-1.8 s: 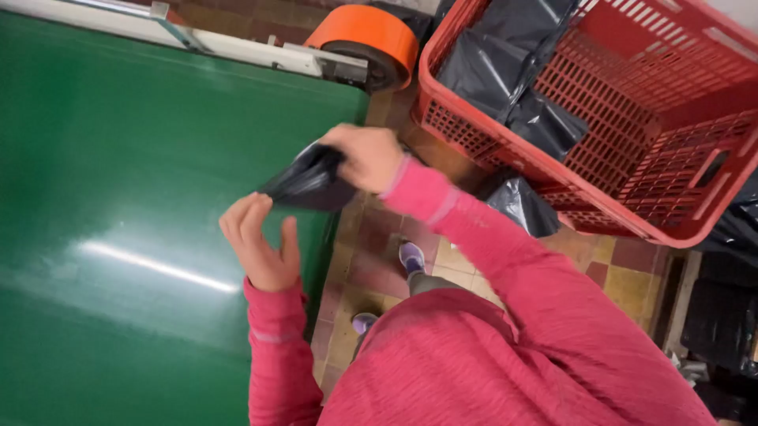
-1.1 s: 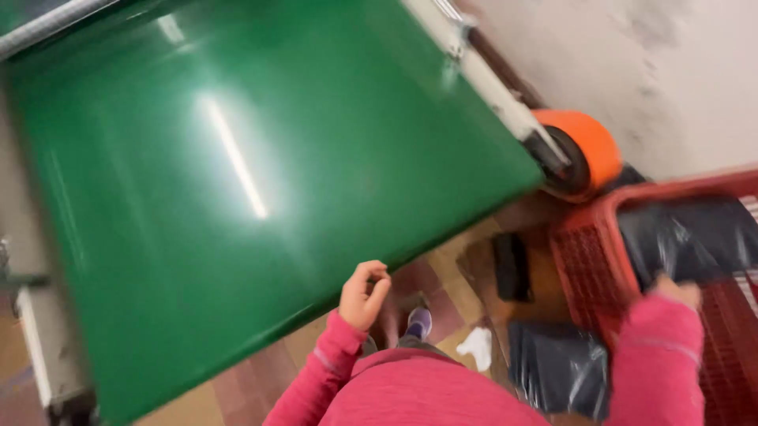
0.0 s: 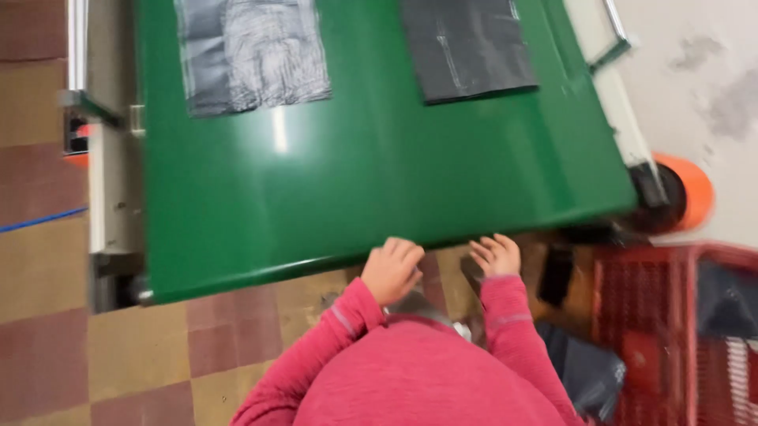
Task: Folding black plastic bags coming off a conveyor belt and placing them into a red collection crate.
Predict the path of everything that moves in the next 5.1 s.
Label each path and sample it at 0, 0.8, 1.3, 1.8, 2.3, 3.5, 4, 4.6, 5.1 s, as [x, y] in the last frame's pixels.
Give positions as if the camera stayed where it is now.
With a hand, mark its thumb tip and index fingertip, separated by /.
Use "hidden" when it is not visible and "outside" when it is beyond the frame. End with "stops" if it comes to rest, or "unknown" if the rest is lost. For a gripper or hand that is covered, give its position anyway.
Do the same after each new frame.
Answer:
black plastic bag: [468, 47] [568, 102] [491, 125] [501, 117] [509, 139] [515, 171] stops
black plastic bag: [253, 53] [253, 53] [253, 53] [253, 53] [253, 53] [253, 53] [261, 189] [270, 180] [295, 146]
left hand: [419, 274]/[422, 253] [496, 206]/[494, 196] [407, 91]/[395, 88] [440, 113]/[447, 120] [421, 154]/[403, 148] [489, 158]/[473, 158] [308, 302]/[278, 272] [208, 234]/[209, 230] [231, 97]/[222, 91]
right hand: [502, 239]/[497, 234] [600, 224]/[606, 203] [514, 83]/[529, 61] [507, 81]/[507, 69] [531, 179]/[530, 173] [524, 198]/[520, 195] [367, 269]/[341, 260] [375, 190]/[375, 185] [332, 98]/[329, 65]

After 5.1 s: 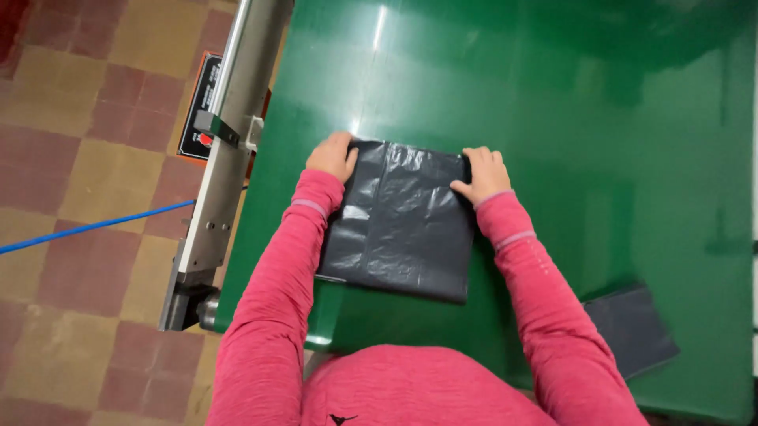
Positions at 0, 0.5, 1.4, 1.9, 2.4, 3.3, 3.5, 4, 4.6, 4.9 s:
black plastic bag: [400, 220] [384, 241] [413, 262] [455, 294] [601, 303] outside outside outside hidden hidden
left hand: [357, 150]/[350, 139] [295, 185]/[339, 191] [395, 226]/[383, 247] [456, 298]/[449, 290] [618, 290]/[601, 278] outside [545, 356]/[552, 342] [523, 373]/[519, 373] [416, 397]/[400, 397] [419, 402]/[405, 389]
right hand: [455, 182]/[466, 150] [443, 265]/[439, 260] [422, 301]/[432, 284] [465, 309]/[480, 311] [639, 334]/[676, 344] outside outside outside [514, 355]/[516, 347] [563, 358]/[556, 350]

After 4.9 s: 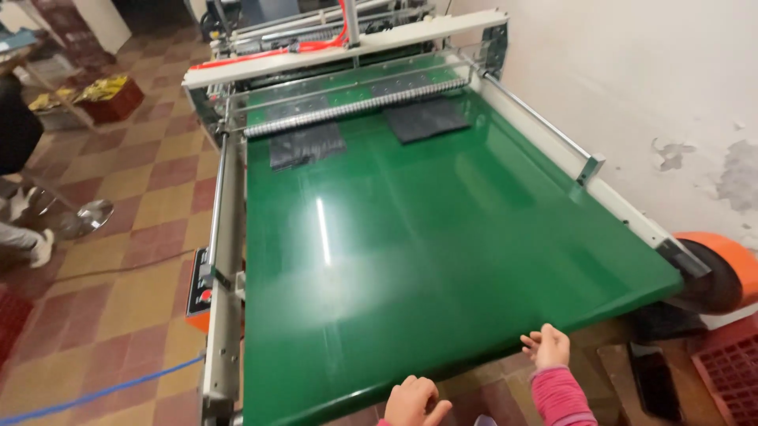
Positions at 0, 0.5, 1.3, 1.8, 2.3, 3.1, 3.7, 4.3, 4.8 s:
black plastic bag: [420, 114] [420, 114] [549, 239] [510, 256] [519, 239] [538, 242] [547, 268] [549, 258] [549, 258]
black plastic bag: [304, 137] [304, 137] [304, 137] [304, 137] [304, 137] [304, 137] [304, 137] [304, 137] [359, 323]
left hand: [447, 404]/[430, 402] [486, 369]/[482, 332] [551, 325]/[559, 314] [448, 229]/[440, 227] [488, 226]/[475, 226] [495, 296]/[492, 285] [517, 262]/[507, 268] [465, 357]/[444, 342] [346, 416]/[345, 392]
right hand: [547, 323]/[543, 325] [579, 337]/[568, 338] [668, 338]/[672, 322] [539, 219]/[542, 208] [515, 216]/[510, 208] [559, 285]/[550, 271] [561, 295]/[553, 290] [529, 306]/[545, 270] [424, 379]/[401, 371]

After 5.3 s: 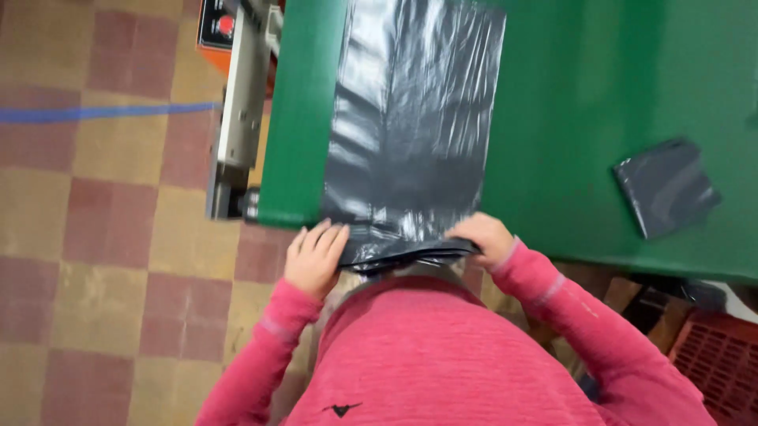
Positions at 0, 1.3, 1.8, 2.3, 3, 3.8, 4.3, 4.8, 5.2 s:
black plastic bag: [412, 136] [408, 115] [419, 124] [448, 147] [626, 191] [687, 194] outside outside outside
left hand: [335, 238]/[346, 216] [309, 82]/[355, 83] [353, 159]/[351, 157] [414, 119]/[405, 122] [600, 166]/[595, 156] [655, 165]/[647, 147] [721, 258]/[754, 246] [624, 248]/[632, 234] [571, 255]/[573, 239]
right hand: [463, 246]/[449, 232] [473, 136]/[467, 125] [401, 189]/[394, 153] [448, 184]/[454, 168] [615, 206]/[650, 204] [695, 197]/outside outside outside outside

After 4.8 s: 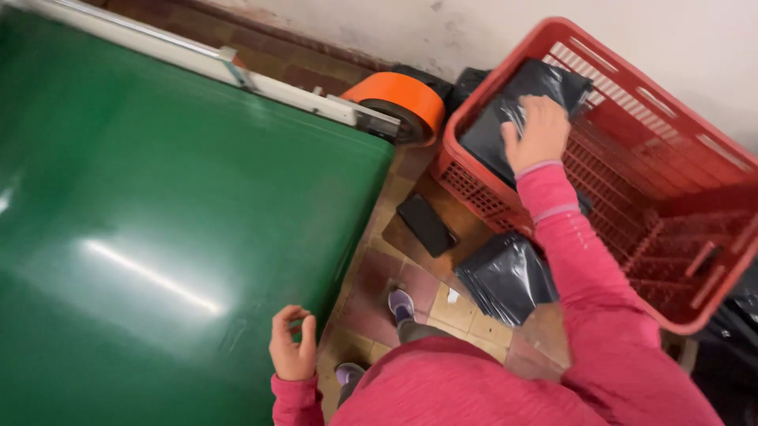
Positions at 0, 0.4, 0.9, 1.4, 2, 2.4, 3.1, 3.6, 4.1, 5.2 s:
black plastic bag: hidden outside outside outside outside outside [147, 409] outside outside outside
left hand: [306, 317]/[295, 306] [304, 360]/[289, 356] outside outside outside outside outside outside outside [296, 372]/[295, 354]
right hand: [504, 127]/[522, 98] [474, 134]/[486, 107] outside/[254, 422] outside outside outside [90, 370]/[65, 359] outside outside [373, 286]/[356, 292]

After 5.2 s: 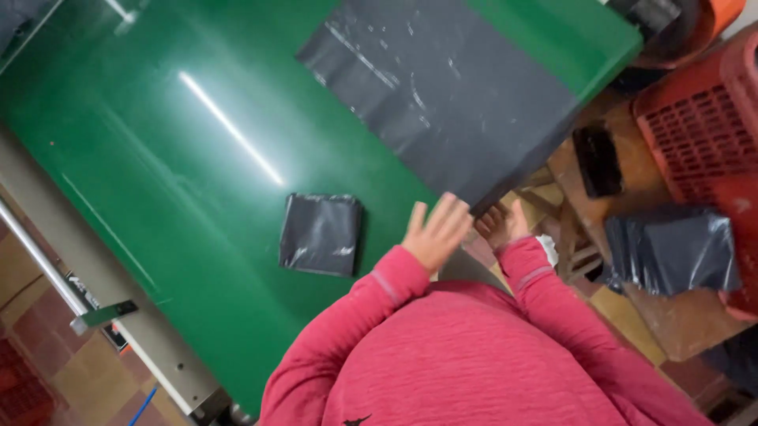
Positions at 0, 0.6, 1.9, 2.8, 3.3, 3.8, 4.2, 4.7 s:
black plastic bag: [444, 95] [418, 86] [411, 108] [466, 99] [407, 161] [399, 182] [327, 248] [638, 137]
left hand: [455, 235]/[465, 217] [386, 119]/[388, 124] [374, 136]/[335, 131] [435, 72]/[411, 76] [362, 190]/[349, 190] [361, 186]/[338, 181] [304, 245]/[291, 238] [512, 202]/[515, 176]
right hand: [515, 199]/[488, 200] [522, 71]/[530, 18] [472, 84]/[459, 78] [484, 105]/[473, 94] [411, 176]/[411, 143] [405, 204]/[419, 182] [330, 259]/[323, 203] [722, 152]/[721, 155]

